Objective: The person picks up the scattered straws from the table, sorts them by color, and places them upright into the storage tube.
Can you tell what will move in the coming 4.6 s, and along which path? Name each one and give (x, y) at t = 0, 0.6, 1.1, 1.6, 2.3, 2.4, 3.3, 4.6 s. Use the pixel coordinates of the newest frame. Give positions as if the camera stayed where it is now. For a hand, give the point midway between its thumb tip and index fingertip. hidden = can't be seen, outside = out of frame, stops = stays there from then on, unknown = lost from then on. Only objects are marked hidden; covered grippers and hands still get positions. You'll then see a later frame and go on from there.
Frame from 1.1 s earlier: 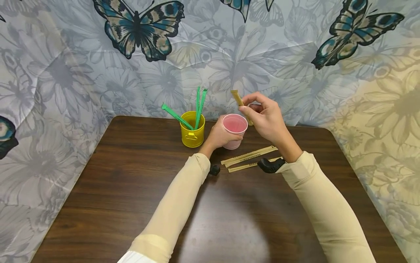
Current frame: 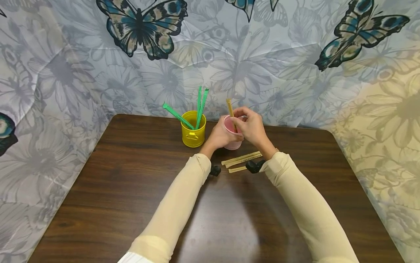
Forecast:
brown paper-wrapped straw: (233, 118) (224, 117) stops
brown paper-wrapped straw: (245, 168) (245, 168) (245, 168) (256, 166) (259, 168) (258, 168) (254, 143) (234, 117)
right hand: (237, 116) (244, 127) (245, 155) (250, 168) (251, 173) (251, 173) (256, 141) (237, 110)

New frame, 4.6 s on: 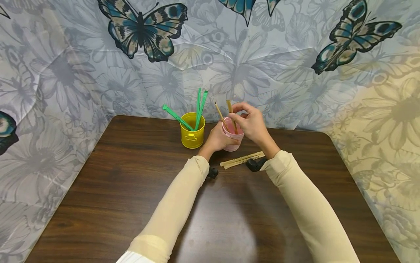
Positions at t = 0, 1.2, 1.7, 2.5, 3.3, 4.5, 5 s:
brown paper-wrapped straw: (233, 118) (222, 123) stops
brown paper-wrapped straw: (247, 159) (247, 159) (251, 159) (251, 161) (254, 154) (251, 100) (235, 108)
right hand: (235, 112) (245, 148) (249, 158) (251, 163) (257, 155) (255, 104) (241, 111)

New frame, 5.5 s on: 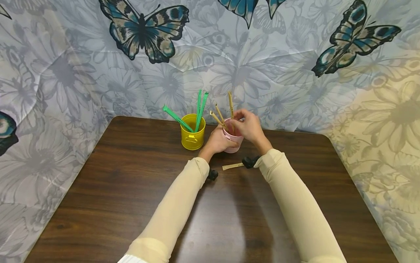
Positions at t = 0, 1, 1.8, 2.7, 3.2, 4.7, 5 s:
brown paper-wrapped straw: (241, 164) (241, 164) (252, 164) (253, 164) (255, 165) (262, 110) (248, 109)
right hand: (237, 119) (250, 149) (246, 166) (246, 169) (245, 167) (261, 104) (248, 104)

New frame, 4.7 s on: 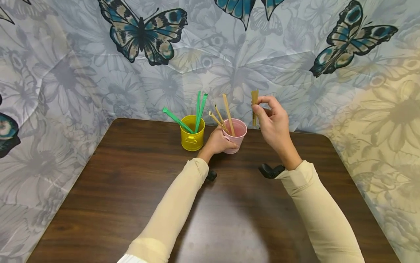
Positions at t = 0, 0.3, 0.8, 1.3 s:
brown paper-wrapped straw: (255, 109) (241, 108) (230, 130) (229, 131)
right hand: (259, 105) (246, 104) (233, 123) (234, 129)

